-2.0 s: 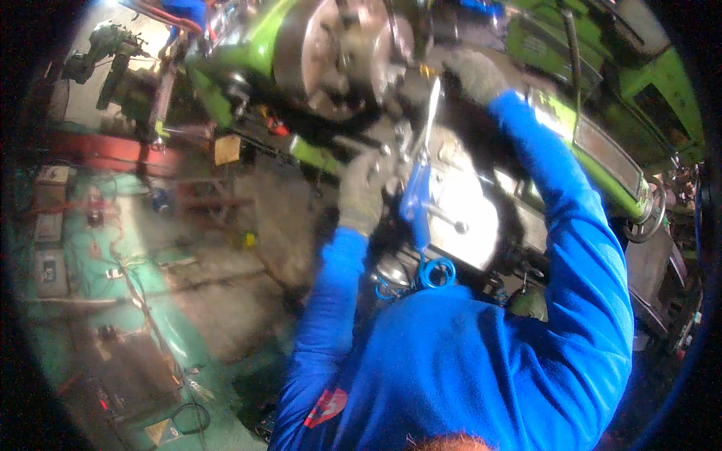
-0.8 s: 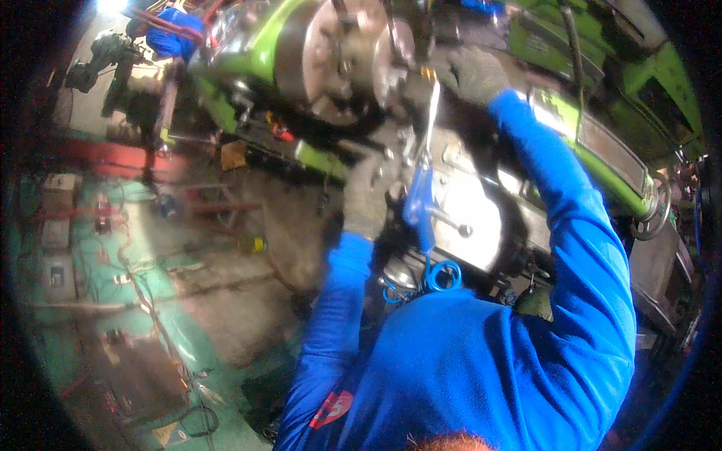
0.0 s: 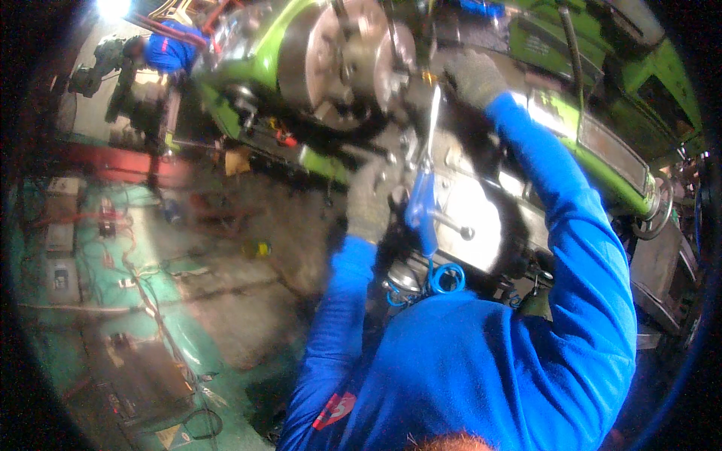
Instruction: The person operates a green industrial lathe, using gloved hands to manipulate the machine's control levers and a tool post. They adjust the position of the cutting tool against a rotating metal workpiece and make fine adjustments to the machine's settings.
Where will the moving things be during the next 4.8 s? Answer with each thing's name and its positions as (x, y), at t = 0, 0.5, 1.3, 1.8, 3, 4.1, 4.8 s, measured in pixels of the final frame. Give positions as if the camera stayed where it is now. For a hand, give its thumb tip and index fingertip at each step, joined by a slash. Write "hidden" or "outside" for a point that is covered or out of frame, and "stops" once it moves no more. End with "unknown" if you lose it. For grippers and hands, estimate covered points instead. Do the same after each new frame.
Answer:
right hand: (450, 76)/(453, 74) (452, 76)/(452, 70) (454, 81)/(452, 74) (454, 78)/(450, 69) (455, 85)/(456, 84) (438, 119)/(437, 117) (438, 116)/(436, 113)

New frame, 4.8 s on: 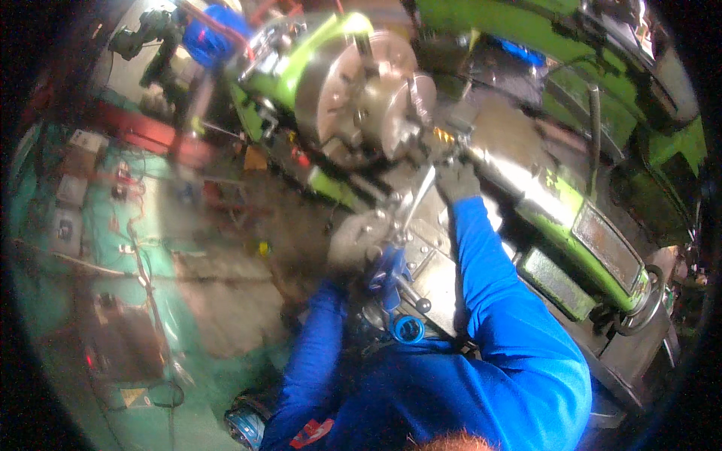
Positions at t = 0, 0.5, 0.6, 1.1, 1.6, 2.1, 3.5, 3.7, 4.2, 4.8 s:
right hand: (444, 170)/(444, 165) (445, 175)/(446, 168) (443, 173)/(448, 164) (450, 169)/(458, 165) (444, 179)/(442, 170) (447, 178)/(443, 170) (449, 218)/(450, 211) (448, 219)/(447, 213) (475, 200)/(475, 187) (477, 133)/(477, 119)

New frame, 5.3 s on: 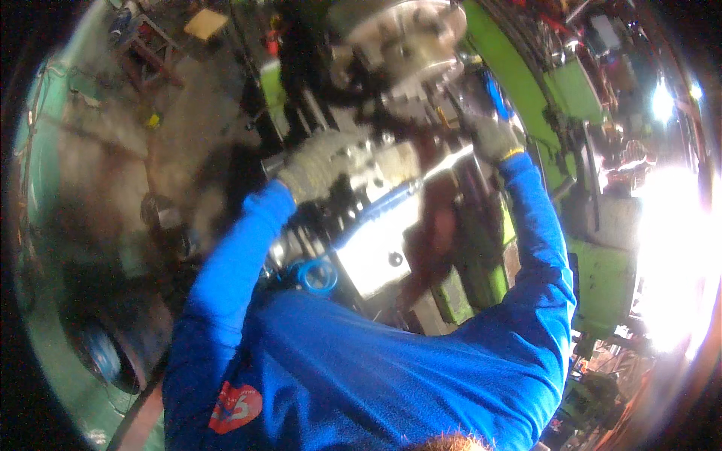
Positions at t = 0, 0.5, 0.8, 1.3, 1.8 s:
right hand: (469, 135)/(467, 125) (463, 135)/(464, 122) (467, 133)/(472, 122) (477, 136)/(489, 138) (474, 135)/(490, 144)

